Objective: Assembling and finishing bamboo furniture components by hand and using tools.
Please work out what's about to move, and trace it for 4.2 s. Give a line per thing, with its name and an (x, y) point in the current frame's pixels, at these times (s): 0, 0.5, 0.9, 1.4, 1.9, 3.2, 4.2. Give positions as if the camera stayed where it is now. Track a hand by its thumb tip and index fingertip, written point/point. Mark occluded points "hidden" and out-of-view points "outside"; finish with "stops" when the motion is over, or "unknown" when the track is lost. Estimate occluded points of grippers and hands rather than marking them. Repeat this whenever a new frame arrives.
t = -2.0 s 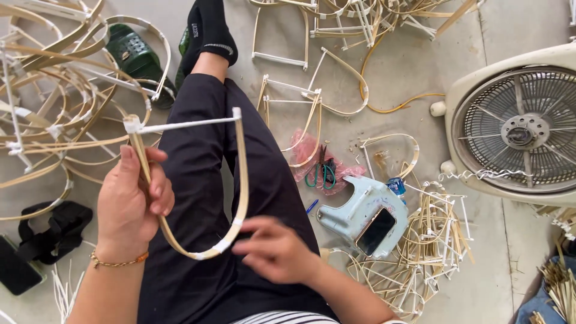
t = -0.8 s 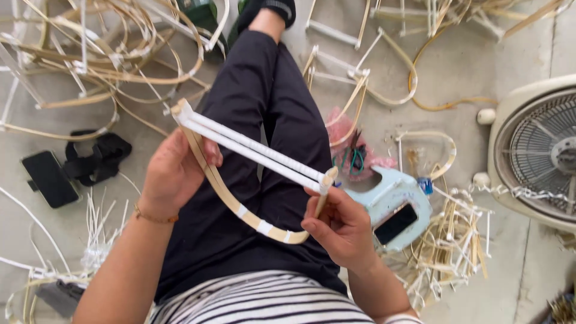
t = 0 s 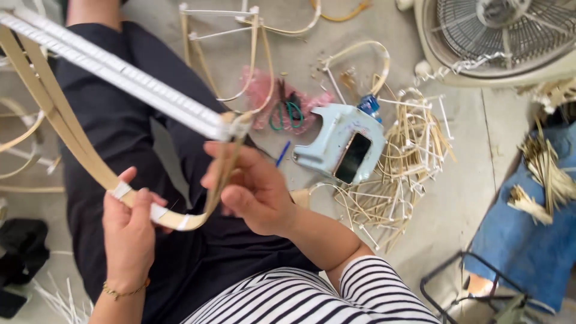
U-shaped bamboo frame with white crossbar: (135, 135) (111, 130) (92, 165) (211, 154) (175, 152) (223, 162) (183, 129)
small dark sanding cloth: (292, 99) (305, 113) (319, 106) (196, 86) (155, 180) (188, 179) (272, 106)
left hand: (143, 192)/(132, 170) (154, 216)/(162, 185) (160, 212)/(165, 181) (178, 220)/(187, 187) (164, 214)/(173, 183) (185, 224)/(190, 194) (121, 203)/(82, 174)
right hand: (228, 179)/(224, 142) (304, 114)/(310, 112) (321, 102)/(322, 97) (183, 112)/(193, 78) (171, 145)/(164, 130) (191, 128)/(213, 93) (240, 200)/(234, 133)

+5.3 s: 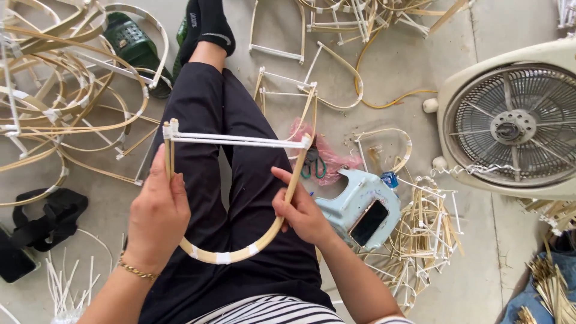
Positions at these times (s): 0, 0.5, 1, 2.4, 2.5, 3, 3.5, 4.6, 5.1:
U-shaped bamboo frame with white crossbar: (232, 189) (201, 177) hidden hidden hidden hidden hidden hidden hidden
U-shaped bamboo frame with white crossbar: (286, 101) (286, 101) (285, 113) (217, 218) (220, 218) (217, 240) (214, 172) (185, 148) (186, 148)
small dark sanding cloth: (311, 155) (311, 155) (311, 155) (311, 155) (311, 155) (311, 155) (311, 155) (321, 170) (318, 166)
left hand: (179, 176)/(161, 144) (141, 158)/(142, 147) (203, 181)/(179, 152) (156, 179)/(159, 163) (158, 178)/(156, 156) (161, 178)/(168, 155) (187, 211)/(157, 173) (191, 195)/(201, 183) (193, 194)/(202, 182)
right hand: (276, 203)/(274, 172) (265, 210)/(271, 165) (283, 152)/(289, 143) (287, 212)/(278, 212) (288, 217)/(280, 217) (268, 282)/(263, 271) (257, 236)/(258, 216) (319, 183)/(332, 177) (318, 178)/(329, 162)

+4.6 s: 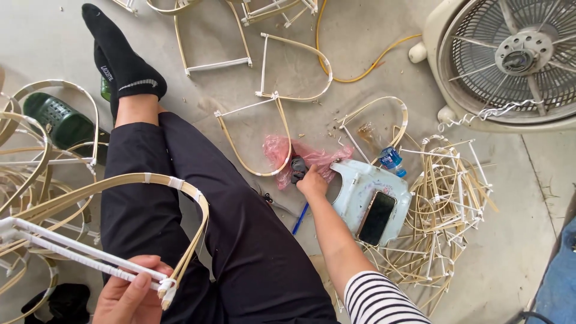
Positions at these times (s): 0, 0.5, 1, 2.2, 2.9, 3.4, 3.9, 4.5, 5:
U-shaped bamboo frame with white crossbar: (121, 225) (118, 230) (119, 227) (87, 273) (137, 276) (162, 261) (199, 271) outside outside
small dark sanding cloth: (299, 168) (296, 162) (302, 165) (271, 179) stops
green-handled scissors: (290, 177) (290, 177) (290, 177) outside outside (282, 316) (260, 262) (291, 304) (283, 313)
left hand: (144, 278)/(152, 259) (141, 283)/(148, 264) (139, 281)/(148, 263) (125, 306)/(130, 297) (189, 302)/(193, 296) (220, 290)/(217, 290) outside/(259, 301) (177, 290)/(170, 256) (190, 313)/(188, 311)
right hand: (302, 181)/(314, 170) (300, 174)/(308, 153) (304, 176)/(313, 158) outside/(207, 323) outside outside/(265, 315) (243, 287)/(238, 246) outside/(276, 305) outside

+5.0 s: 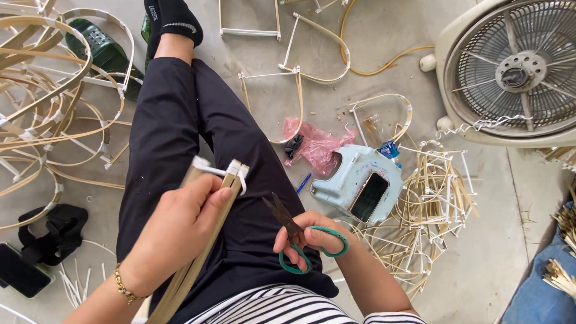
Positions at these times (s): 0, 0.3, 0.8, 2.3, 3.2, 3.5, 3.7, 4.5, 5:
U-shaped bamboo frame with white crossbar: (196, 238) (205, 246) (202, 252) (247, 171) (250, 167) (259, 160) (232, 156) (225, 152) (274, 208)
small dark sanding cloth: (293, 146) (293, 146) (293, 146) hidden (309, 159) (231, 155) (212, 170) (227, 192) (220, 177)
green-handled scissors: (297, 234) (295, 237) (298, 240) hidden (300, 183) stops
left hand: (231, 194)/(225, 199) (236, 213)/(241, 219) (240, 224)/(247, 230) (179, 187)/(198, 172) (224, 207)/(236, 189) (224, 216)/(236, 198) (220, 226)/(229, 204) (184, 204)/(183, 179) (195, 212)/(220, 204)
right hand: (312, 233)/(282, 250) (309, 234)/(283, 253) (310, 240)/(283, 259) (275, 140)/(259, 136) (310, 157)/(311, 151) (251, 164)/(246, 149) (246, 170)/(237, 157) (238, 211)/(219, 189) (235, 181)/(224, 175)

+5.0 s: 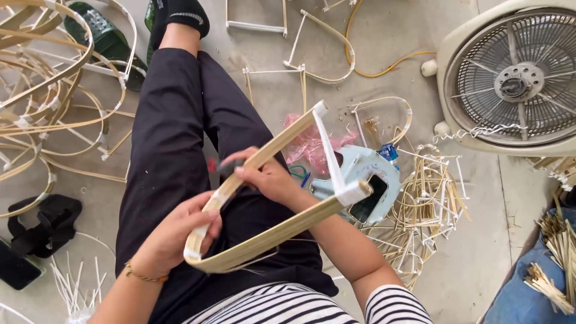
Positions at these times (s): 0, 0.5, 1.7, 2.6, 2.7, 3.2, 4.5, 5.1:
U-shaped bamboo frame with white crossbar: (279, 198) (262, 166) (245, 147) (223, 159) (211, 186) (212, 219) (52, 114) hidden
small dark sanding cloth: (225, 167) (263, 112) (220, 129) (196, 189) (231, 169) (228, 134) (320, 138) (314, 150)
left hand: (201, 200)/(225, 193) (216, 211)/(228, 196) (218, 198)/(228, 187) (207, 195)/(218, 179) (203, 193)/(215, 179) (199, 202)/(211, 183) (57, 167)/(65, 167) (183, 179)/(152, 149)
right hand: (241, 171)/(230, 164) (259, 141)/(251, 122) (228, 142)/(236, 128) (221, 186)/(210, 172) (231, 174)/(222, 162) (240, 159)/(245, 135) (314, 146)/(322, 134) (283, 150)/(284, 148)

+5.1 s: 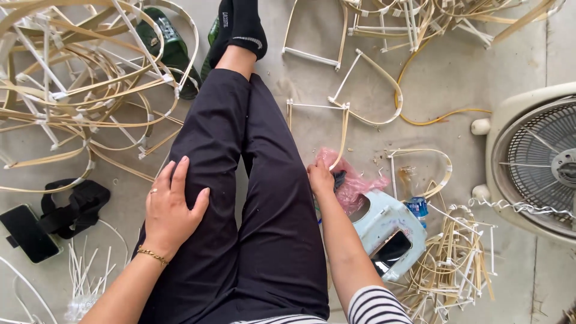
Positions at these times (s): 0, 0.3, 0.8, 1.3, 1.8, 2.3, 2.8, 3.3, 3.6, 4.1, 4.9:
U-shaped bamboo frame with white crossbar: (318, 133) (332, 133) (210, 245) outside outside outside outside outside outside outside outside
left hand: (206, 192)/(184, 158) (209, 190)/(193, 165) (140, 183)/(163, 212) (162, 198)/(181, 196) (172, 201)/(194, 194) (176, 246)/(163, 214) (196, 283)/(172, 252) (255, 233)/(270, 234) (252, 229)/(259, 238) (256, 230)/(258, 246) (209, 177)/(218, 165)
right hand: (308, 172)/(309, 170) (329, 163)/(328, 164) (307, 215)/(302, 192) (286, 296)/(288, 283) outside/(273, 316) (305, 236)/(290, 224) (294, 236)/(276, 224) (248, 255)/(235, 253) (266, 247)/(283, 221) (266, 241)/(274, 213) (275, 323)/(284, 287)

